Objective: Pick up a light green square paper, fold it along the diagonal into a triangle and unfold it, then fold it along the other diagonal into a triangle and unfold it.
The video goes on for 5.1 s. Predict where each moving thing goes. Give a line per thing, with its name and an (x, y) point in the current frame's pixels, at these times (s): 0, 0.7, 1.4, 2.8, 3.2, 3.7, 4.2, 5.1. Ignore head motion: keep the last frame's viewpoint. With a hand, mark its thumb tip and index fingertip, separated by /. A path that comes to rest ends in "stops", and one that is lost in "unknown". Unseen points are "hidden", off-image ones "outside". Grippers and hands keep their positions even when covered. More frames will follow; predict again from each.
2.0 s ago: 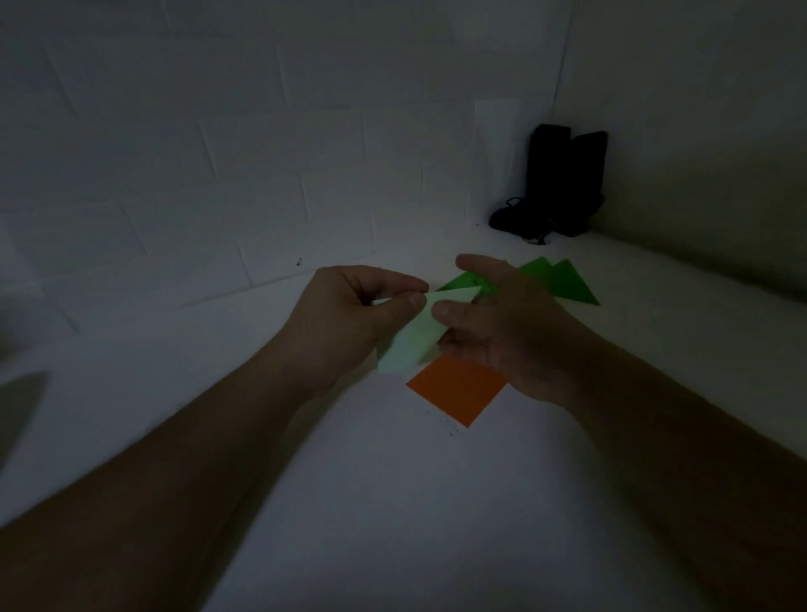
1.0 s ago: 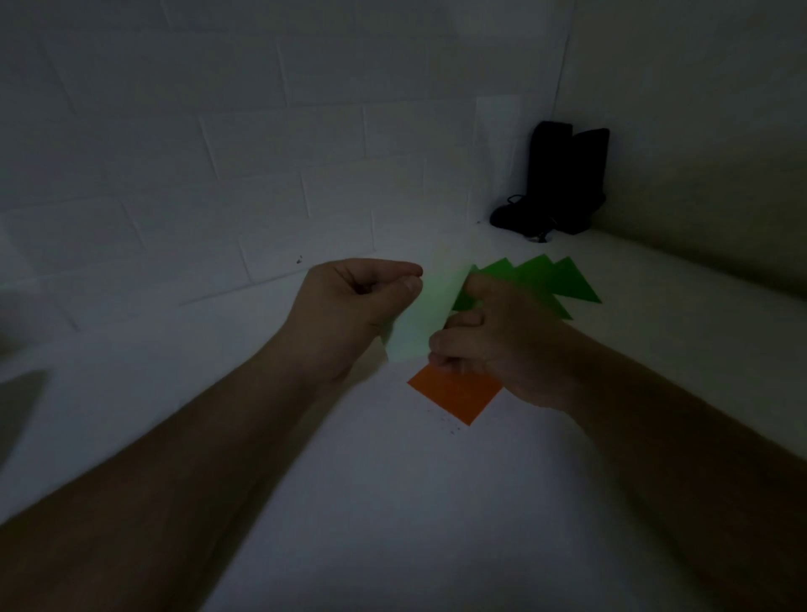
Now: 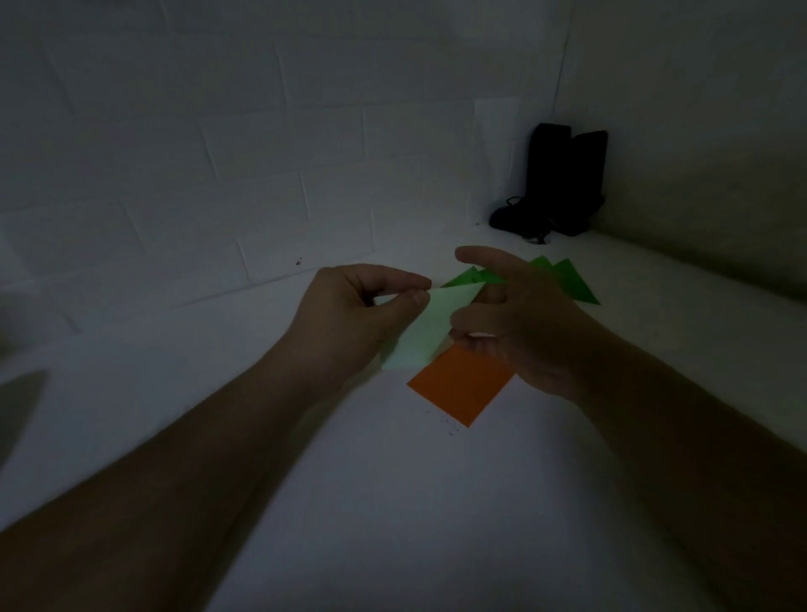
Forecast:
light green square paper: (420, 326) (419, 328) (417, 325) (419, 307) (422, 310) (432, 342) (450, 271) (445, 268)
left hand: (416, 293)/(424, 283) (416, 296)/(426, 286) (410, 295)/(417, 287) (407, 280)/(411, 270) (409, 281)/(411, 272) (435, 302)/(446, 289) (421, 288)/(417, 286) (409, 288)/(418, 268)
right hand: (455, 329)/(458, 259) (474, 311)/(463, 249) (475, 263)/(459, 246) (434, 333)/(445, 264) (432, 341)/(436, 265) (438, 345)/(424, 284) (457, 288)/(455, 272) (452, 306)/(450, 277)

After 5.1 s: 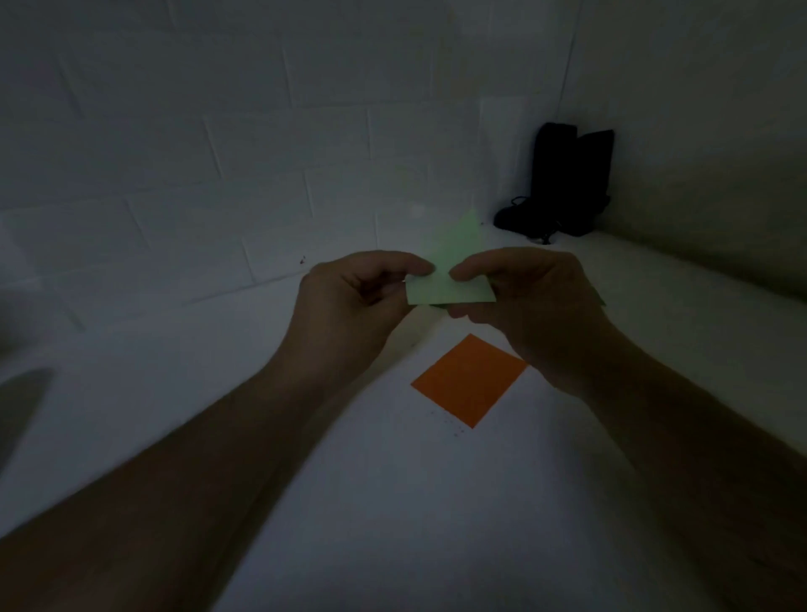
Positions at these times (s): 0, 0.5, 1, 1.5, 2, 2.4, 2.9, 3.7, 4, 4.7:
light green square paper: (450, 268) (457, 256) (454, 261) (454, 260) (454, 272) (449, 282) (443, 301) (442, 309) (445, 310) (440, 304)
left hand: (414, 287)/(423, 268) (426, 291)/(417, 274) (424, 279)/(417, 279) (429, 282)/(417, 273) (413, 305)/(433, 279) (423, 278)/(423, 266) (418, 287)/(422, 275) stops
right hand: (458, 306)/(456, 277) (462, 274)/(464, 264) (465, 262)/(469, 285) (467, 265)/(489, 275) (476, 267)/(467, 264) (461, 283)/(461, 279) (460, 283)/(460, 272) (456, 291)/(453, 277) (459, 294)/(456, 280) (450, 324)/(446, 273)

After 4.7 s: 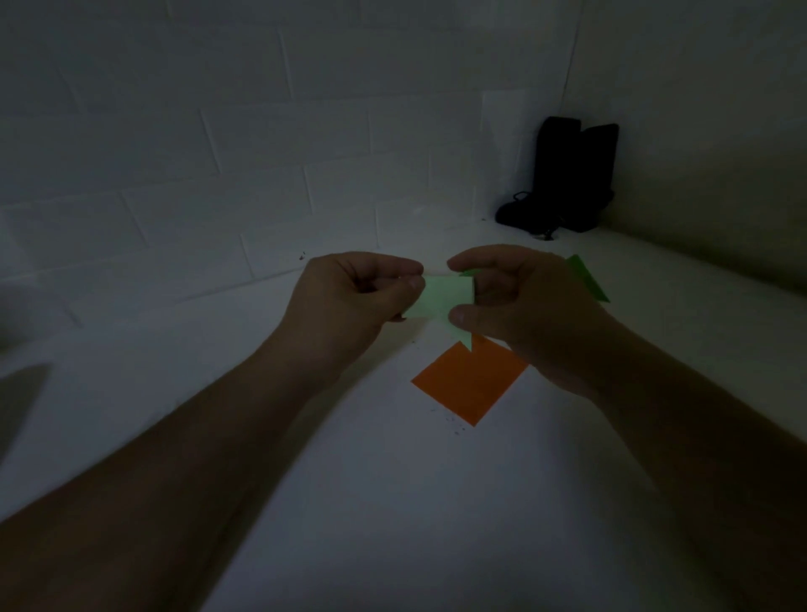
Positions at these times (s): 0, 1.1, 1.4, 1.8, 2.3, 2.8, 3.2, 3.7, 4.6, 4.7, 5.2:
light green square paper: (441, 300) (451, 328) (449, 331) (452, 331) (455, 338) (458, 338) (453, 333) (449, 332) (452, 330) (451, 325) (450, 312)
left hand: (414, 283)/(419, 272) (423, 306)/(429, 302) (435, 310)/(438, 299) (439, 312)/(440, 304) (442, 319)/(441, 303) (437, 311)/(433, 284) (431, 309)/(428, 274) (425, 310)/(423, 270) (418, 302)/(419, 268) (411, 293)/(421, 277) (431, 297)/(414, 282)
right hand: (451, 320)/(447, 268) (455, 309)/(454, 294) (455, 310)/(451, 294) (457, 312)/(451, 290) (453, 308)/(447, 283) (450, 311)/(447, 264) (454, 314)/(453, 268) (460, 318)/(459, 273) (458, 313)/(464, 278) (463, 308)/(465, 277) (455, 296)/(462, 279)

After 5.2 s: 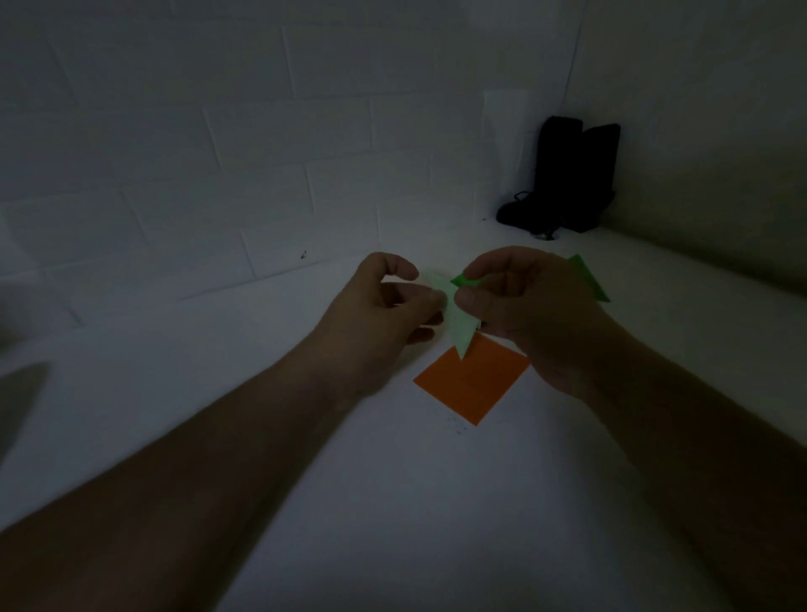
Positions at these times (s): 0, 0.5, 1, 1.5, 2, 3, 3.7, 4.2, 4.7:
light green square paper: (453, 312) (460, 319) (465, 307) (446, 315) (458, 312) (448, 281) (456, 265) (450, 266) (444, 272)
left hand: (434, 297)/(417, 282) (446, 318)/(440, 286) (431, 330)/(445, 287) (418, 284)/(429, 284) (441, 297)/(437, 218) (423, 305)/(441, 279) (429, 320)/(443, 261) (440, 321)/(427, 249) (444, 305)/(410, 243)
right hand: (458, 296)/(465, 279) (479, 252)/(458, 263) (486, 279)/(478, 262) (458, 312)/(449, 285) (457, 286)/(463, 306) (446, 322)/(443, 304) (470, 286)/(492, 252) (466, 287)/(477, 248) (462, 294)/(467, 247)

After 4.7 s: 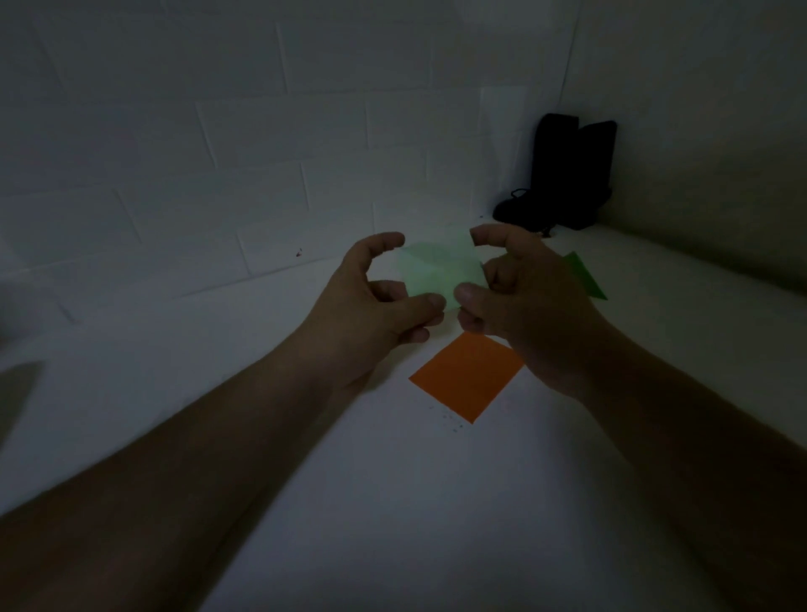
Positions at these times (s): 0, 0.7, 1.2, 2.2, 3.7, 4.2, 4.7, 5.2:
light green square paper: (440, 269) (444, 283) (448, 303) (462, 373) (457, 354) (455, 342) (447, 334) (436, 325)
left hand: (440, 302)/(406, 240) (437, 315)/(406, 247) (436, 327)/(414, 249) (445, 346)/(423, 220) (435, 305)/(444, 322) (425, 298)/(435, 308) (414, 289)/(425, 303) (405, 285)/(416, 298)
right hand: (458, 291)/(463, 244) (450, 308)/(457, 266) (465, 286)/(485, 204) (444, 320)/(432, 274) (456, 316)/(443, 256) (463, 315)/(452, 254) (473, 309)/(459, 244) (475, 309)/(476, 249)

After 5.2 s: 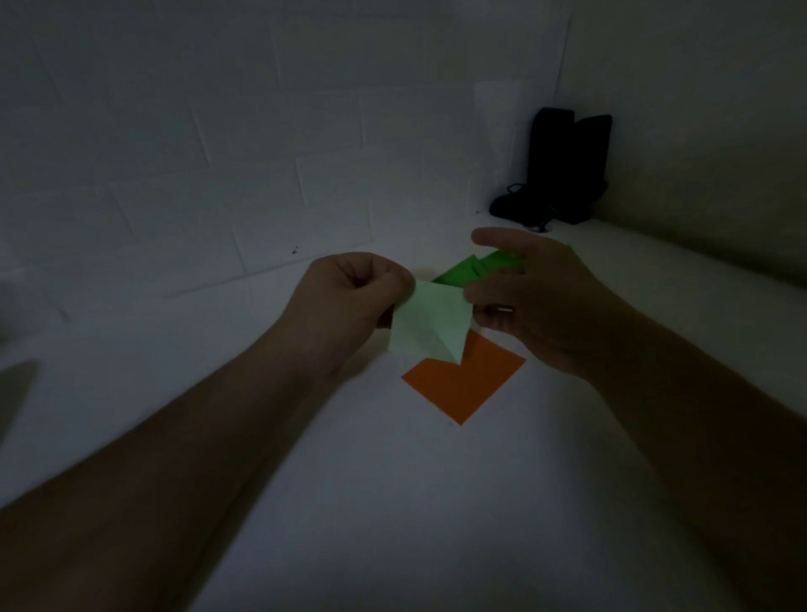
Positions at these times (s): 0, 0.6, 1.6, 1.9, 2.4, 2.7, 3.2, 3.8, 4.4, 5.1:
light green square paper: (431, 321) (472, 336) (447, 285) (448, 284) (462, 284) (462, 269) (460, 309) (461, 309) (460, 313) (464, 314)
left hand: (400, 280)/(411, 293) (425, 325)/(406, 344) (416, 317)/(430, 274) (423, 315)/(432, 274) (437, 307)/(440, 271) (431, 280)/(429, 262) (429, 290)/(438, 266) (431, 289)/(435, 268) (428, 286)/(434, 271) (421, 284)/(426, 261)
right hand: (470, 303)/(471, 244) (471, 293)/(480, 231) (457, 304)/(450, 271) (449, 296)/(447, 272) (449, 279)/(453, 274) (450, 274)/(454, 270) (443, 283)/(452, 284) (449, 279)/(454, 285) (450, 273)/(446, 266) (458, 278)/(456, 248)

